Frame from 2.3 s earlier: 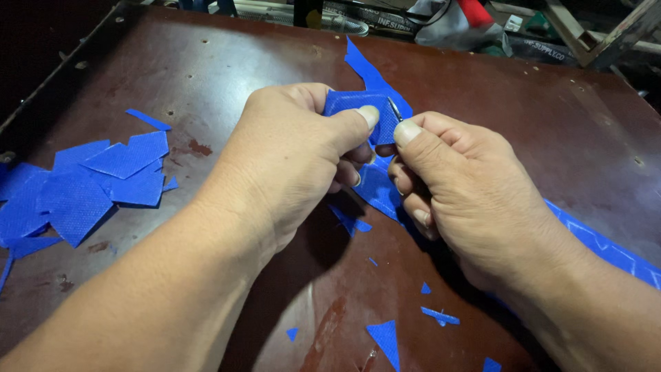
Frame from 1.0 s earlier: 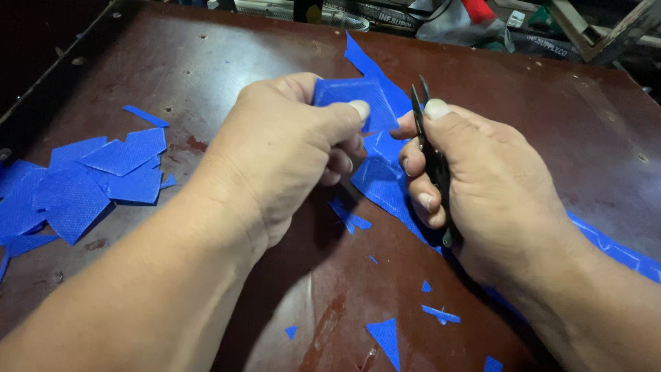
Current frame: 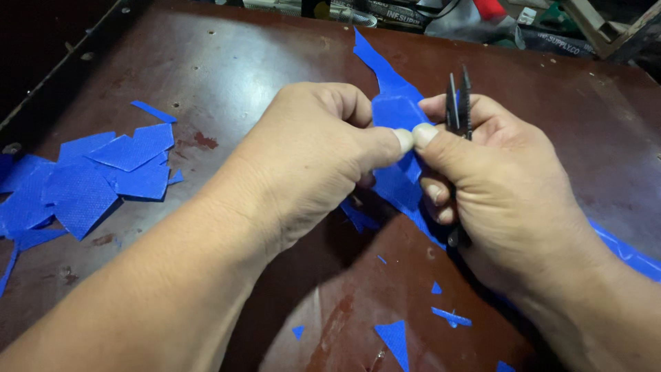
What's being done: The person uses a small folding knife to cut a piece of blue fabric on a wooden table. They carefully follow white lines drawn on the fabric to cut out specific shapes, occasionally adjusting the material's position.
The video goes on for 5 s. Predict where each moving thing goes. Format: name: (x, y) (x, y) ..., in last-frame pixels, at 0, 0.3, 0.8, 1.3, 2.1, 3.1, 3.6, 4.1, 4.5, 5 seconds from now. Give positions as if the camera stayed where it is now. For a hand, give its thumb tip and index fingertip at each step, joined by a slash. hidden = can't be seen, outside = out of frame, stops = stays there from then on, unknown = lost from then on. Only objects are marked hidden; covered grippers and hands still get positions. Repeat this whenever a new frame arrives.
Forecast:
black thread snips: (460, 134) (465, 134) (449, 163) (434, 163) (424, 163) (421, 161) (415, 148) (410, 121) (423, 162) (415, 110)
small blue fabric pentagon: (399, 124) (404, 122) (374, 82) (365, 77) (368, 86) (372, 90) (372, 90) (375, 94) (377, 96) (387, 111)
left hand: (406, 143)/(367, 148) (401, 148)/(390, 150) (368, 111)/(365, 107) (365, 95)/(358, 105) (375, 91)/(363, 109) (378, 95)/(363, 117) (379, 95)/(364, 119) (373, 84)/(363, 110) (376, 88)/(366, 114) (387, 102)/(372, 133)
right hand: (413, 130)/(424, 114) (418, 125)/(434, 108) (442, 98)/(406, 106) (437, 109)/(401, 111) (413, 113)/(384, 145) (413, 113)/(388, 144) (412, 114)/(389, 144) (412, 116)/(392, 145) (412, 116)/(410, 170) (415, 113)/(417, 164)

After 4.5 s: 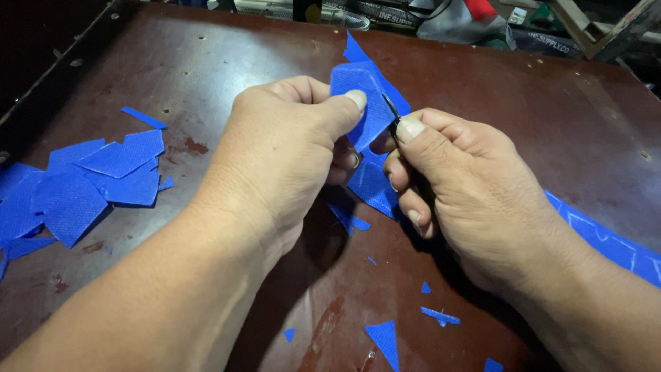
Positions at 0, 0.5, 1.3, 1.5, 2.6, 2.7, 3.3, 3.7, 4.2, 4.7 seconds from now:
black thread snips: (410, 165) (401, 114) (401, 113) (400, 112) (400, 112) (401, 112) (433, 163) (443, 139) (414, 171) (411, 167)
small blue fabric pentagon: (364, 101) (374, 116) (377, 121) (378, 122) (385, 137) (386, 137) (340, 98) (390, 145) (359, 110) (370, 118)
left hand: (362, 93)/(353, 119) (374, 107)/(359, 138) (382, 116)/(355, 142) (381, 121)/(351, 142) (380, 106)/(356, 138) (380, 104)/(357, 140) (349, 115)/(343, 112) (382, 141)/(375, 151) (354, 94)/(345, 116) (366, 103)/(355, 127)
right hand: (398, 121)/(397, 173) (401, 117)/(404, 167) (402, 118)/(407, 161) (402, 119)/(404, 163) (401, 120)/(399, 158) (402, 116)/(405, 161) (435, 103)/(392, 117) (401, 139)/(406, 111) (407, 120)/(371, 142) (403, 116)/(396, 173)

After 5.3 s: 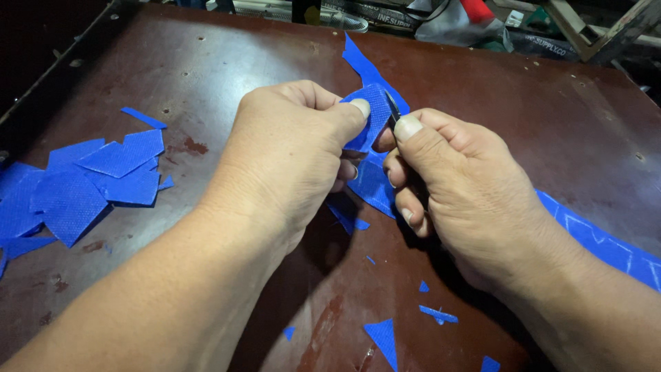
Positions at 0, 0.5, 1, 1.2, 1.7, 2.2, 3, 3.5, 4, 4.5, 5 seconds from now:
black thread snips: (407, 160) (404, 154) (408, 165) (409, 164) (405, 151) (408, 160) (429, 162) (428, 168) (428, 171) (428, 168) (422, 152)
small blue fabric pentagon: (368, 115) (368, 116) (372, 117) (374, 117) (371, 117) (378, 127) (353, 105) (328, 86) (336, 86) (341, 98) (339, 114)
left hand: (365, 103)/(354, 125) (363, 107)/(350, 129) (369, 105)/(356, 128) (373, 105)/(360, 126) (375, 106)/(363, 128) (385, 114)/(375, 134) (355, 95)/(355, 108) (265, 25)/(311, 77) (344, 104)/(332, 94) (342, 118)/(352, 102) (338, 134)/(342, 129)
right hand: (399, 120)/(380, 146) (400, 122)/(379, 148) (399, 118)/(400, 166) (399, 115)/(398, 166) (397, 118)/(401, 166) (400, 115)/(402, 169) (430, 108)/(392, 129) (429, 114)/(392, 121) (415, 132)/(398, 112) (429, 115)/(414, 100) (422, 121)/(385, 123)

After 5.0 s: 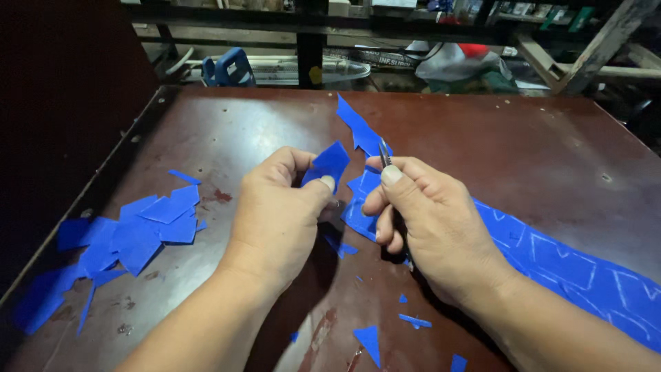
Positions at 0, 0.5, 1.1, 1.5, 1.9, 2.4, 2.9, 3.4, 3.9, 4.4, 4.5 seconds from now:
black thread snips: (393, 191) (389, 187) (394, 202) (425, 146) (428, 182) (421, 166) (435, 197) (449, 181) (445, 197) (516, 135) (506, 146)
small blue fabric pentagon: (327, 166) (335, 174) (333, 181) (223, 195) (213, 200) stops
long blue fabric strip with white outlines: (522, 253) (522, 253) (522, 253) (522, 253) (464, 244) (476, 217) (529, 215) (484, 206) (510, 211) (505, 199) (494, 199)
left hand: (328, 182)/(330, 178) (332, 189)/(340, 189) (328, 187)/(346, 177) (222, 196)/(234, 187) (376, 264)/(362, 202) (422, 327)/(448, 289) (343, 196)/(352, 151) (387, 187)/(375, 154) (371, 172)/(368, 150) (343, 308)/(313, 227) (355, 309)/(318, 225)
right hand: (387, 169)/(364, 170) (384, 175)/(360, 168) (397, 186)/(364, 169) (428, 158)/(417, 152) (411, 196)/(414, 176) (416, 177)/(410, 164) (446, 209)/(426, 200) (444, 193)/(432, 168) (436, 209)/(426, 178) (495, 139)/(518, 171) (489, 151)/(507, 176)

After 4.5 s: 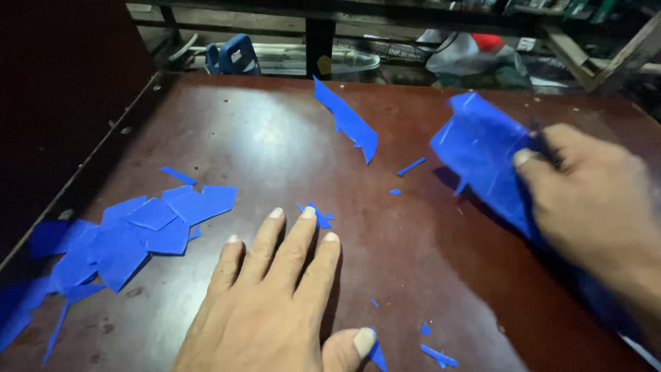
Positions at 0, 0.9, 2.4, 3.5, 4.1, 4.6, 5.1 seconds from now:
black thread snips: (545, 147) (581, 153) (508, 200) (476, 262) (436, 149) (478, 207) (558, 233)
long blue fabric strip with white outlines: (527, 207) (545, 205) (495, 205) (432, 210) (446, 156) (461, 196) (507, 212)
left hand: (368, 330)/(327, 233) (411, 179)/(354, 101) (296, 235)/(289, 162) (242, 179)/(225, 135) (218, 147)/(187, 127) (243, 160)/(213, 126) (389, 184)/(339, 143)
right hand: (525, 152)/(544, 182) (555, 156)/(555, 156) (501, 206)/(488, 178) (525, 271)/(444, 241) (457, 170)/(427, 153) (486, 222)/(441, 190) (551, 229)/(514, 232)

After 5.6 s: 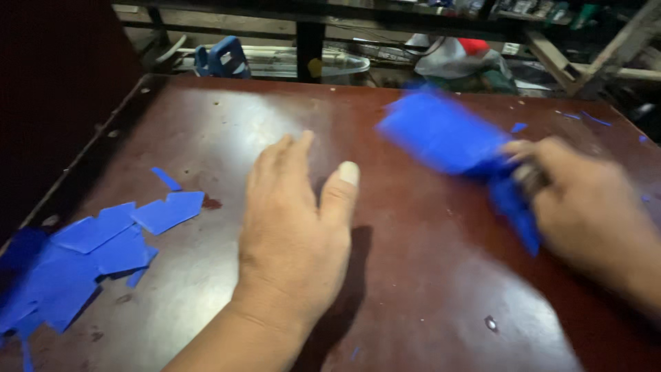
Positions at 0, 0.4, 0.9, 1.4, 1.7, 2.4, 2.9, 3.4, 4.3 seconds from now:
black thread snips: (529, 176) (498, 209) (518, 213) (529, 190) (469, 263) (491, 251) (454, 191) (425, 224) (468, 196)
long blue fabric strip with white outlines: (496, 170) (472, 232) (476, 240) (457, 219) (436, 197) (427, 162) (434, 186) (473, 191) (460, 183)
left hand: (346, 170)/(307, 135) (347, 191)/(317, 172) (348, 172)/(337, 161) (310, 158)/(300, 184) (336, 179)/(328, 157) (335, 156)/(337, 176) (351, 240)/(373, 228) (190, 182)/(188, 170) (346, 185)/(311, 195)
right hand: (534, 178)/(515, 164) (500, 210)/(476, 179) (511, 210)/(481, 185) (493, 192)/(468, 176) (436, 221)/(412, 223) (468, 205)/(437, 183) (451, 194)/(421, 173) (431, 230)/(403, 198) (445, 213)/(424, 183)

